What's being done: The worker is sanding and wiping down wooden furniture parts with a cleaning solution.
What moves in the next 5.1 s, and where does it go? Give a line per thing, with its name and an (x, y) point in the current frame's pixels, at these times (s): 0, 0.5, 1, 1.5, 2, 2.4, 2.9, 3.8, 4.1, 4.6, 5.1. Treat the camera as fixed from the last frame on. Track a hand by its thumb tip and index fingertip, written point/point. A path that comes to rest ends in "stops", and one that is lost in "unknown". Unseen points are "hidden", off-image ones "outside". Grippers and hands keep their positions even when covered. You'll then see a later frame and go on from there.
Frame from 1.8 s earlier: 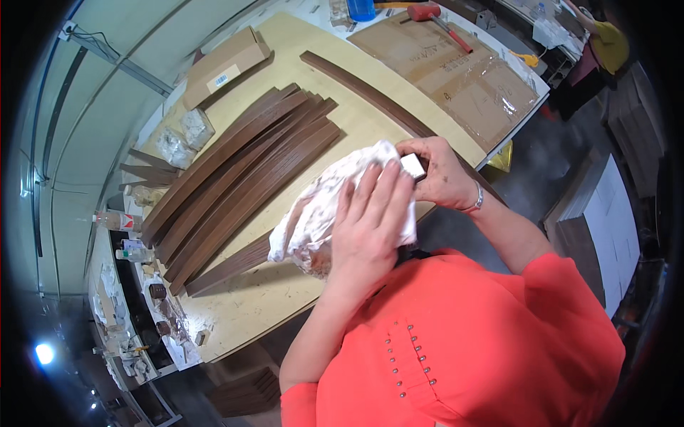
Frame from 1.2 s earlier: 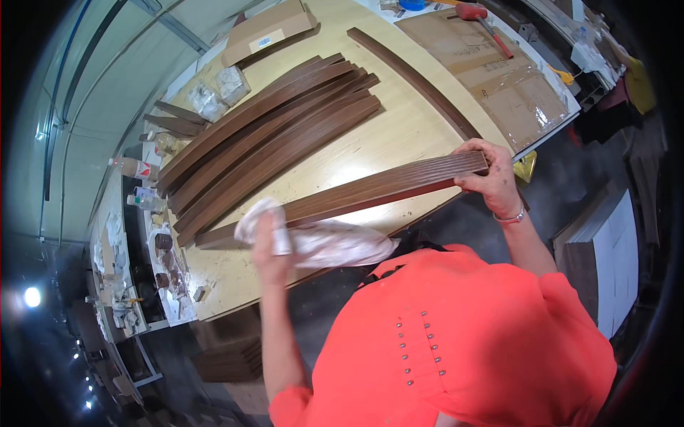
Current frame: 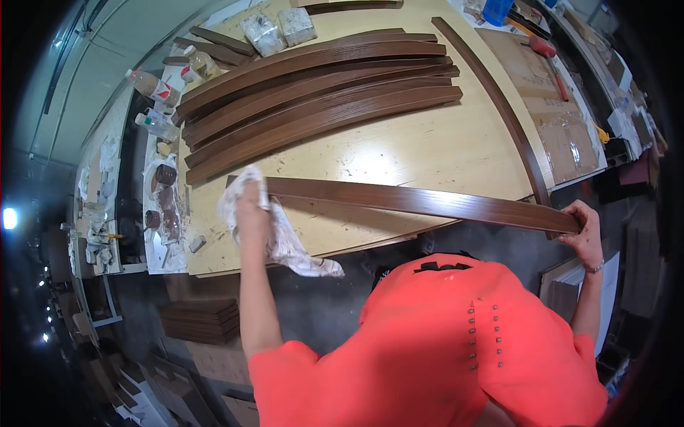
stained white cloth: (273, 226) (281, 223) (270, 248) (403, 197) (300, 208) (314, 173) (250, 150) (320, 159) (328, 160) (319, 160) (319, 160)
curved brown wooden rail: (411, 201) (406, 200) (400, 204) (402, 191) (414, 214) (421, 216) (422, 186) (418, 180) (425, 160) (404, 199) (379, 219)
left hand: (264, 198)/(262, 182) (265, 203)/(268, 180) (219, 200)/(224, 198) (492, 208)/(507, 173) (366, 212)/(379, 194) (347, 190)/(362, 164) (221, 159)/(234, 149) (302, 145)/(297, 127) (304, 147)/(301, 121) (257, 166)/(283, 138) (298, 205)/(296, 188)
right hand: (560, 241)/(566, 220) (563, 242)/(570, 222) (560, 234)/(554, 221) (579, 196)/(580, 177) (516, 242)/(518, 218) (494, 272)/(496, 254) (512, 259)/(518, 250) (491, 268)/(497, 254) (487, 269)/(489, 257) (493, 270)/(502, 254) (480, 261)/(482, 240)

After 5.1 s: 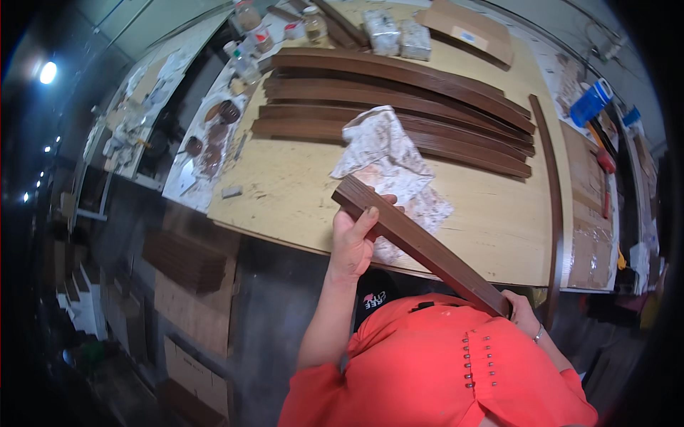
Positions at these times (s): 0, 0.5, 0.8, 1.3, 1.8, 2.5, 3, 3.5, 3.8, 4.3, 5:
stained white cloth: (390, 171) (390, 171) (390, 171) (390, 171) (390, 171) (390, 171) (390, 171) (390, 171) (390, 171) (390, 171) (413, 191)
curved brown wooden rail: (430, 252) (372, 229) (364, 234) (361, 240) (365, 241) (371, 235) (380, 232) (385, 231) (397, 216) (488, 220) (545, 218)
small gray sanding block: (232, 192) (239, 193) (235, 184) (261, 173) (270, 180) (253, 174) (262, 169) (228, 181) (232, 174) stops
left hand: (374, 208)/(373, 190) (236, 201)/(236, 184) (244, 191)/(236, 178) (271, 175)/(260, 171) (275, 181)/(268, 175) (258, 170)/(251, 168) (267, 169)/(258, 160) (227, 185)/(221, 166) (329, 210)/(337, 162) (368, 228)/(381, 194) (449, 194)/(455, 186)
right hand: (489, 323)/(497, 306) (428, 295)/(438, 282) (421, 288)/(425, 279) (418, 294)/(423, 281) (418, 294)/(416, 281) (427, 291)/(429, 274) (456, 264)/(457, 242) (464, 259)/(466, 239) (415, 241)/(418, 218) (401, 223)/(404, 214) (543, 265)/(555, 265)

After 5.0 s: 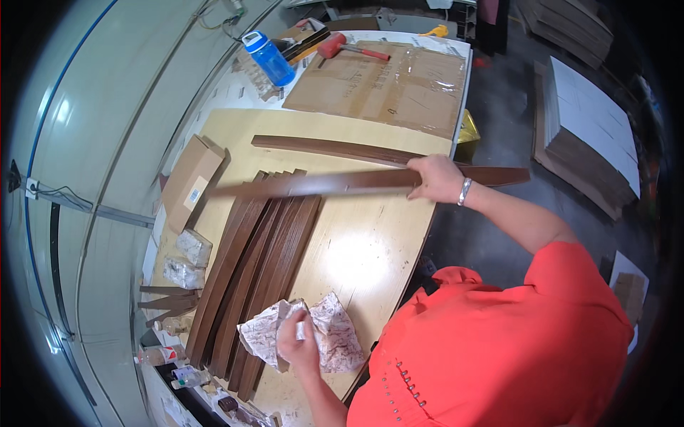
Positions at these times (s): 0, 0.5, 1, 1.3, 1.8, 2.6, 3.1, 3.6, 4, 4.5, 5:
stained white cloth: (305, 333) (297, 334) (304, 338) (307, 336) (310, 325) (265, 316) stops
curved brown wooden rail: (363, 181) (366, 153) (366, 152) (354, 149) (370, 151) stops
curved brown wooden rail: (222, 267) (222, 267) (222, 267) (222, 267) (234, 273) (277, 342) (333, 355) (331, 369) stops
small gray sanding block: (275, 421) (275, 421) (275, 421) (275, 421) (275, 421) (275, 421) (275, 421) outside (292, 419) (275, 422) outside
left hand: (306, 319)/(300, 312) (344, 317)/(340, 312) (311, 344)/(293, 340) (316, 342)/(297, 338) (320, 334)/(302, 332) (239, 329)/(237, 316) (291, 421)/(286, 422) outside (291, 415)/(287, 419) (276, 413)/(273, 420) (269, 423)/outside
right hand: (412, 197)/(417, 176) (396, 170)/(404, 158) (404, 169)/(412, 156) (370, 166)/(363, 141) (274, 195)/(269, 191) (395, 275)/(380, 275) (436, 248)/(419, 244) (449, 264)/(432, 257) (443, 261)/(425, 247) (445, 257)/(427, 241) (440, 261)/(429, 246)

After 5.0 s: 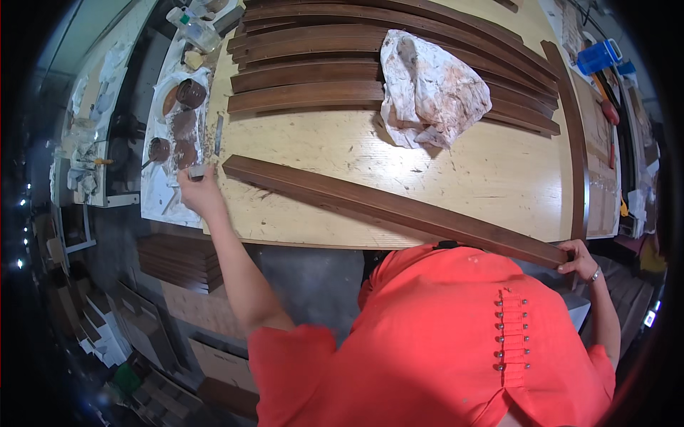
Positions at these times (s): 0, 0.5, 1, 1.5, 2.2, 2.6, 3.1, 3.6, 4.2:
curved brown wooden rail: (398, 208) (419, 215) (532, 241) (532, 235) (524, 229) (543, 220) (552, 236) (548, 229) (552, 233)
small gray sanding block: (196, 172) (338, 206) (541, 258) (584, 270) (420, 244) (507, 227) (597, 238) (562, 235) (575, 242)
left hand: (211, 165)/(199, 172) (353, 201)/(335, 201) (543, 253)/(546, 250) (580, 266)/(590, 262) (431, 230)/(418, 234) (511, 229)/(506, 214) (593, 239)/(603, 233) (564, 232)/(563, 228) (574, 238)/(582, 234)
right hand: (558, 275)/(556, 258) (555, 276)/(556, 257) (565, 250)/(550, 243) (564, 238)/(558, 239) (556, 231)/(548, 231) (564, 231)/(564, 217) (579, 248)/(585, 228) (569, 253)/(575, 228) (573, 253)/(580, 227)

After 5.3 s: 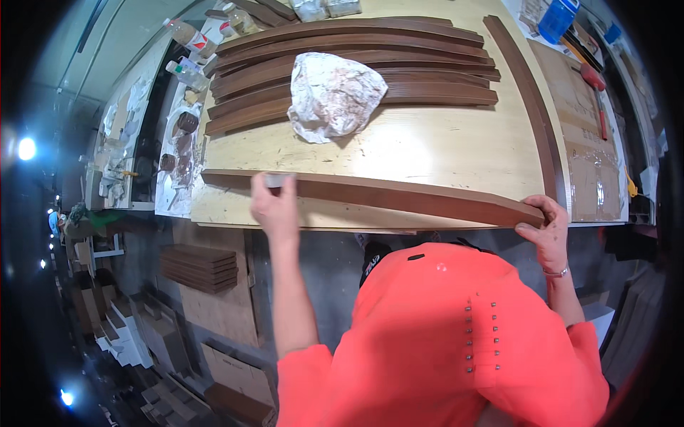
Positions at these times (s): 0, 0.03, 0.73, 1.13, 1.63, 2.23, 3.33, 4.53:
curved brown wooden rail: (374, 193) (371, 194) (353, 202) (358, 200) (357, 190) (351, 166) (482, 199) (393, 201)
small gray sanding block: (278, 180) (260, 181) (184, 185) (303, 205) (189, 188) (329, 173) (489, 197) (260, 201)
left hand: (293, 180)/(275, 180) (273, 178)/(256, 179) (192, 180)/(182, 185) (312, 205)/(293, 199) (197, 186)/(189, 191) (336, 179)/(321, 178) (495, 200)/(495, 184) (279, 194)/(263, 199)
right hand: (515, 232)/(523, 205) (516, 233)/(524, 207) (527, 256)/(540, 231) (537, 231)/(539, 214) (553, 218)/(549, 207) (536, 185)/(535, 170) (506, 205)/(530, 183) (515, 213)/(523, 199)

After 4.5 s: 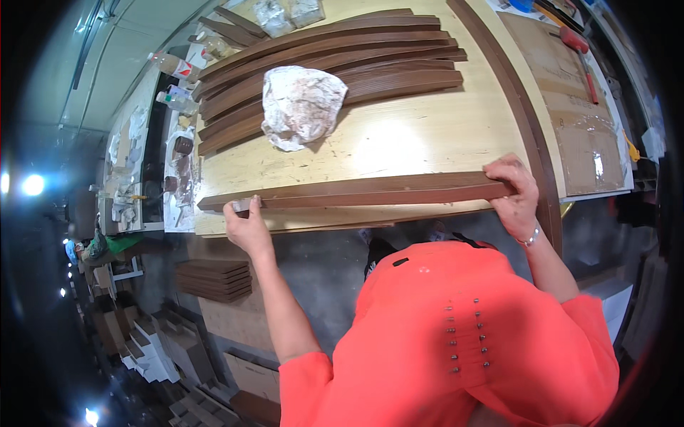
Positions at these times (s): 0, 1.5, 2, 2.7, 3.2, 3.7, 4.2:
curved brown wooden rail: (358, 192) (346, 201) (355, 195) (353, 196) (358, 191) (338, 194) (338, 198)
small gray sanding block: (245, 204) (289, 161) (473, 171) (466, 176) (246, 203) (236, 202) (186, 207)
left hand: (260, 196)/(247, 201) (297, 159)/(286, 151) (482, 176)/(470, 159) (476, 179)/(465, 164) (255, 197)/(246, 196) (242, 197)/(234, 203) (192, 205)/(184, 207)
right hand: (488, 193)/(493, 177) (479, 205)/(483, 184) (458, 200)/(473, 163) (454, 197)/(466, 166) (462, 191)/(475, 162) (485, 187)/(493, 158) (510, 182)/(517, 153)

